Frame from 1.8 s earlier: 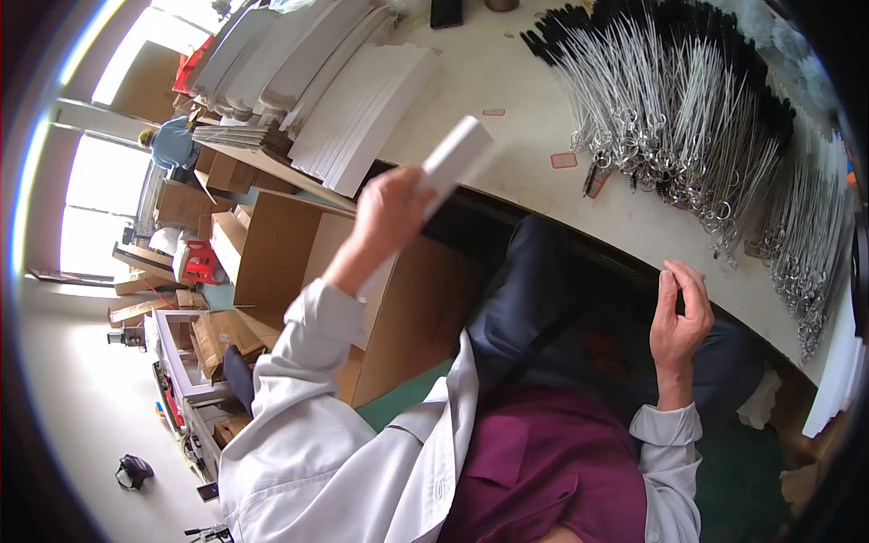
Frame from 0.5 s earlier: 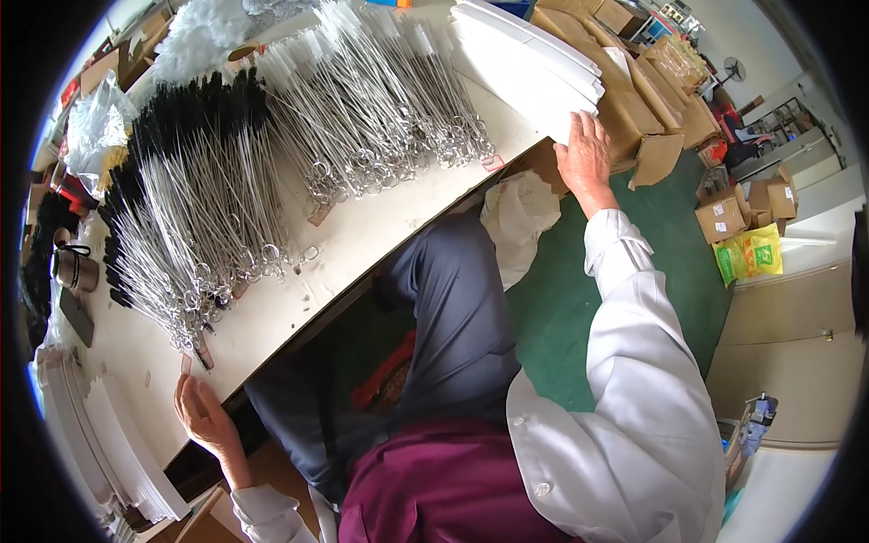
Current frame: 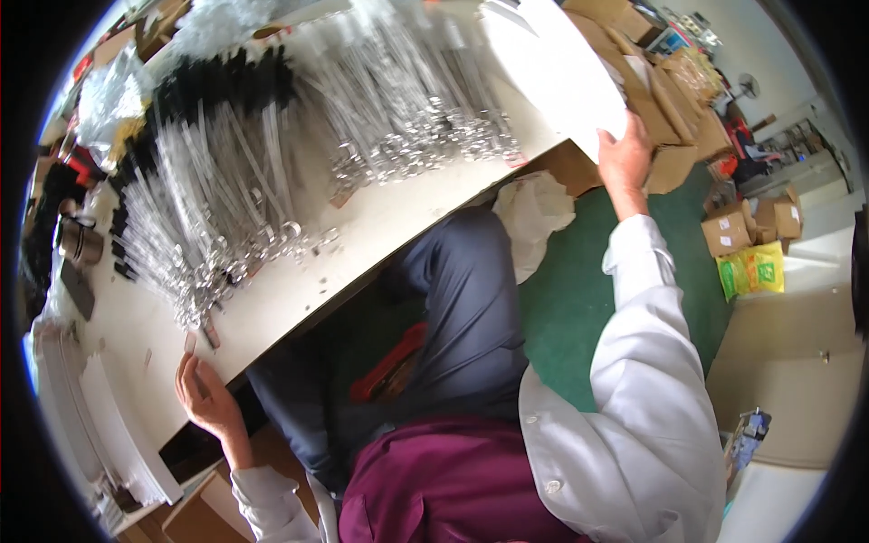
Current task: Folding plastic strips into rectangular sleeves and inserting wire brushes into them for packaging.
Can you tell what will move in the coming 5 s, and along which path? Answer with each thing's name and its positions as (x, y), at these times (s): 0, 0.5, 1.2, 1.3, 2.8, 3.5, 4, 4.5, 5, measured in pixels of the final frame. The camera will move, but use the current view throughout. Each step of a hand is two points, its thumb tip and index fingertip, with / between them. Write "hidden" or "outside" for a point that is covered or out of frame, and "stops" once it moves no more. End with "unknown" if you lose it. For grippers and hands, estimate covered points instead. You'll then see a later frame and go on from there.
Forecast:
long white cardboard box: (577, 71) (282, 349) (263, 371) (261, 371) (281, 374) (272, 372) (242, 337) (254, 345) (256, 345)
left hand: (200, 366)/(193, 359) (331, 374)/(294, 326) (310, 351)/(282, 309) (301, 346)/(281, 311) (324, 359)/(301, 320) (300, 382)/(264, 341) (248, 355)/(218, 327) (267, 362)/(231, 331) (219, 404)/(195, 368)
right hand: (597, 129)/(618, 109) (384, 330)/(347, 293) (350, 326)/(334, 291) (339, 331)/(333, 292) (341, 344)/(303, 310) (326, 352)/(290, 319) (288, 317)/(259, 300) (285, 340)/(252, 319) (319, 310)/(286, 273)

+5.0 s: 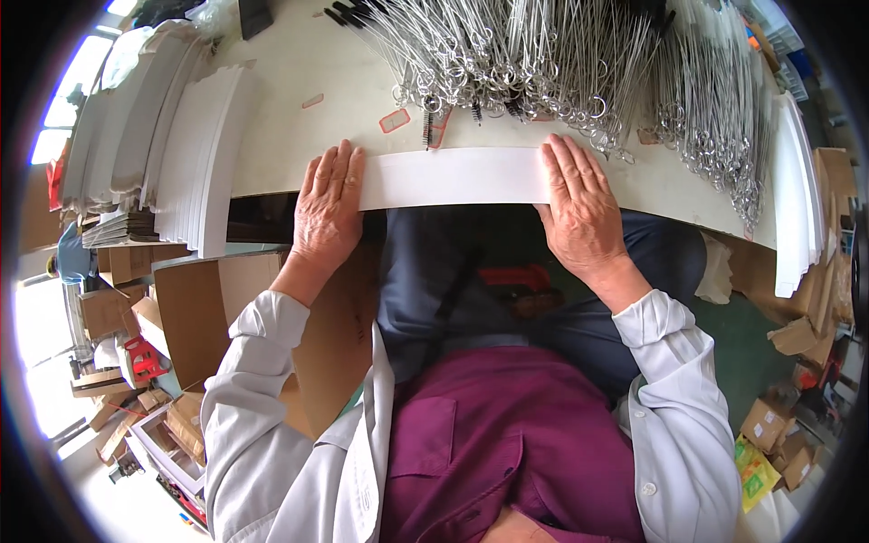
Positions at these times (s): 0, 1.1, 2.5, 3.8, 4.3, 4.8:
long white cardboard box: (455, 176) (488, 257) (508, 275) (505, 281) (503, 279) (496, 278)
left hand: (345, 198)/(357, 148) (487, 269)/(478, 221) (516, 284)/(512, 246) (517, 289)/(503, 257) (517, 284)/(497, 258) (508, 284)/(496, 254)
right hand: (541, 198)/(547, 145) (547, 254)/(568, 221) (517, 268)/(520, 256) (524, 256)/(523, 264) (516, 264)/(516, 260) (500, 279)/(506, 247)

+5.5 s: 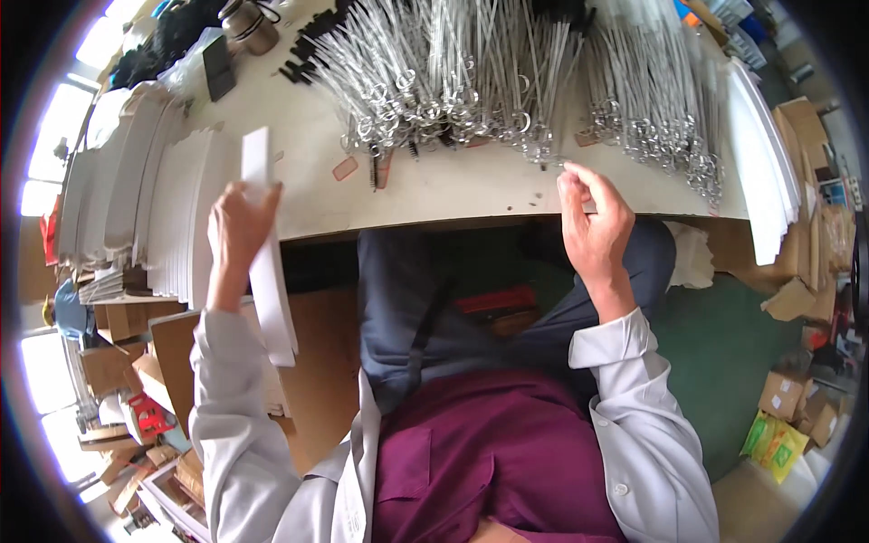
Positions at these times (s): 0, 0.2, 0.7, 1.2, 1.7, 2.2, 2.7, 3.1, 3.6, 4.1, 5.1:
long white cardboard box: (263, 244) (267, 213) (268, 205) stops
bunch of black-bristled wire brushes: hidden hidden hidden hidden (624, 73) (678, 109) (589, 151) (550, 156) (633, 223) (656, 234) (674, 175)
left hand: (290, 189)/(256, 189) (279, 137)/(240, 145) (437, 178)/(429, 150) (568, 149)/(582, 119) (560, 147)/(561, 105) (564, 144)/(560, 101) (587, 147)/(607, 174) (564, 135)/(575, 149) (611, 257)/(608, 270) (603, 278)/(601, 287) (611, 147)/(602, 150)
right hand: (564, 184)/(568, 171) (570, 171)/(582, 153) (564, 169)/(575, 158) (579, 166)/(586, 167) (629, 145)/(630, 146) (728, 221)/(726, 216) (554, 303)/(570, 310) (540, 297)/(545, 276) (646, 216)/(608, 212) (703, 203)/(676, 191) (679, 164)/(657, 162)

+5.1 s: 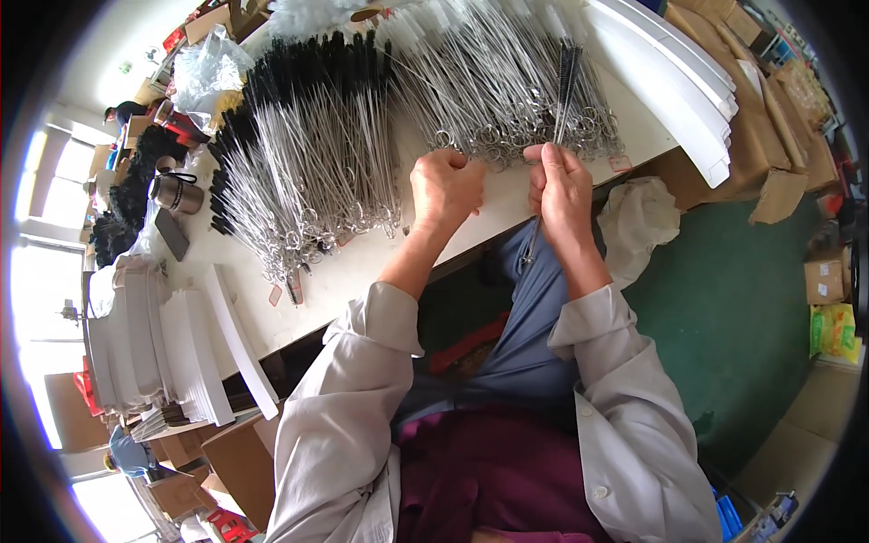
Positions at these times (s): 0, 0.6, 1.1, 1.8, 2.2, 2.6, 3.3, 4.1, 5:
bunch of black-bristled wire brushes: (551, 156) (514, 120) (477, 105) (497, 95) (374, 247) (430, 298) (447, 315) (444, 314) (420, 314)
bunch of white-bristled wire brushes: hidden (432, 97) (434, 107) (361, 204) (441, 292) (433, 325) (446, 328) (439, 322) (426, 319)
left hand: (474, 168)/(473, 173) (452, 134)/(461, 144) (466, 144)/(472, 162) (375, 304)/(386, 320) (402, 335)/(405, 350) (384, 337)/(390, 340) (353, 306)/(367, 304) (362, 316)/(356, 310) (268, 353)/(246, 358)
right hand: (548, 143)/(528, 154) (506, 101)/(488, 122) (461, 80)/(451, 103) (483, 83)/(467, 107) (426, 249)/(435, 246) (454, 311)/(464, 316) (468, 330)/(471, 335) (452, 324)/(452, 330) (431, 319)/(438, 340)

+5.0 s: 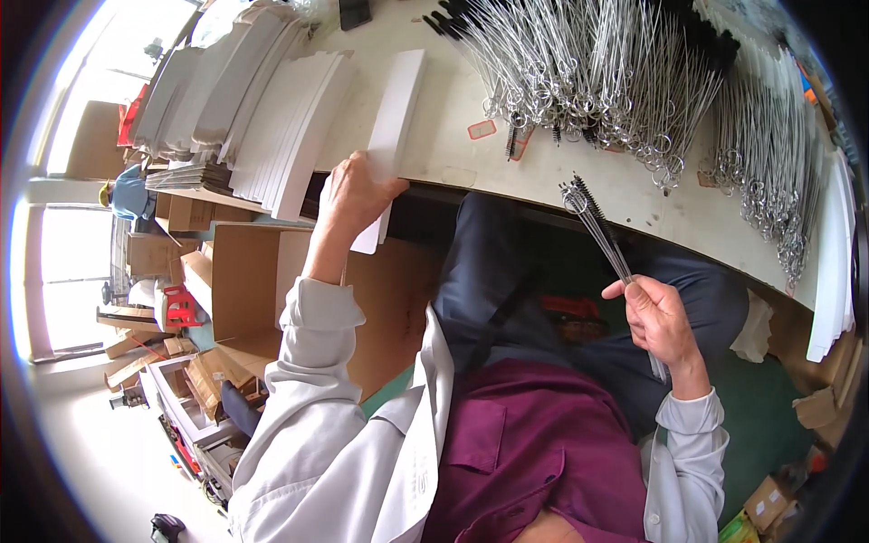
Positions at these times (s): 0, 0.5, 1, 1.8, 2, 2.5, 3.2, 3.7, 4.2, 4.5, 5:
long white cardboard box: (386, 148) (399, 113) (426, 107) (474, 140) (488, 152) (482, 156) (532, 215) (514, 282) (519, 291) (518, 292) (546, 297)
bunch of black-bristled wire brushes: (618, 266) (590, 282) (571, 286) (571, 277) (570, 254) (571, 245) hidden hidden (605, 258) (606, 259) hidden
bunch of white-bristled wire brushes: (621, 274) (593, 289) (574, 298) (577, 287) (573, 262) (575, 256) (629, 267) (598, 278) (597, 276) stops
left hand: (400, 178)/(364, 166) (408, 133)/(433, 113) (454, 112)/(469, 91) (513, 158)/(532, 154) (522, 167)/(541, 172) (510, 156)/(532, 161) (560, 303)/(558, 286) (546, 299)/(560, 255) (549, 300)/(554, 261) (550, 302)/(554, 265) (558, 310)/(556, 268)
right hand: (631, 280)/(608, 298) (605, 298)/(583, 321) (586, 304)/(570, 332) (581, 286)/(570, 318) (570, 263)/(563, 288) (588, 299)/(591, 299) (600, 272)/(603, 268) (621, 266)/(615, 262) (633, 262)/(621, 259) (622, 264)/(613, 258) (594, 277)/(606, 259)

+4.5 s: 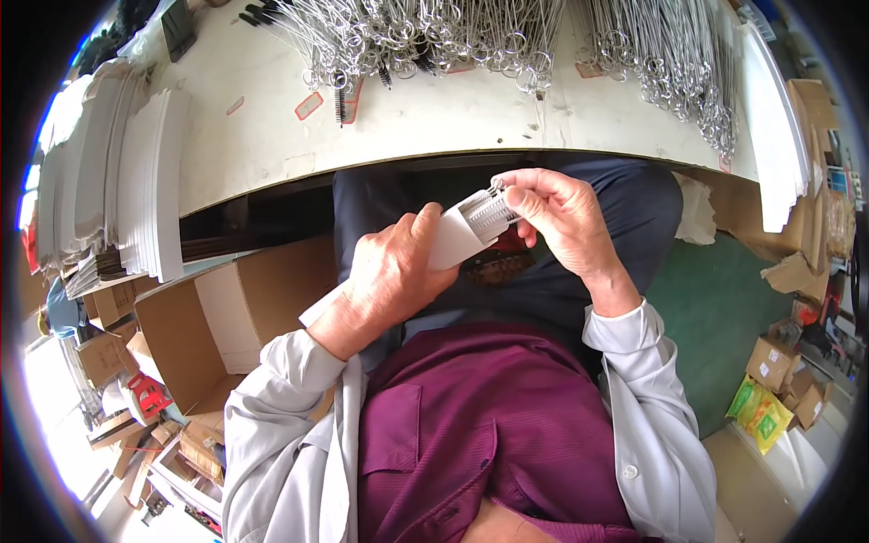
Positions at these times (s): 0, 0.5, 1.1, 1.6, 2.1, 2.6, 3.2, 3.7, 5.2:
long white cardboard box: (406, 261) (436, 255) (445, 261) (452, 251) (458, 255) (461, 253) (459, 253) (453, 255) (405, 276)
left hand: (448, 256)/(436, 216) (460, 261)/(441, 219) (463, 277)/(443, 230) (475, 270)/(460, 199) (482, 267)/(467, 212) (477, 260)/(461, 221) (472, 263)/(456, 218) (469, 265)/(449, 223) (423, 283)/(413, 255)
right hand: (509, 192)/(498, 188) (483, 215)/(490, 192) (475, 233)/(474, 224) (494, 237)/(483, 213) (483, 237)/(478, 218) (480, 227)/(479, 230) (480, 227)/(478, 231) (461, 257)/(463, 217) (464, 206)/(455, 173)

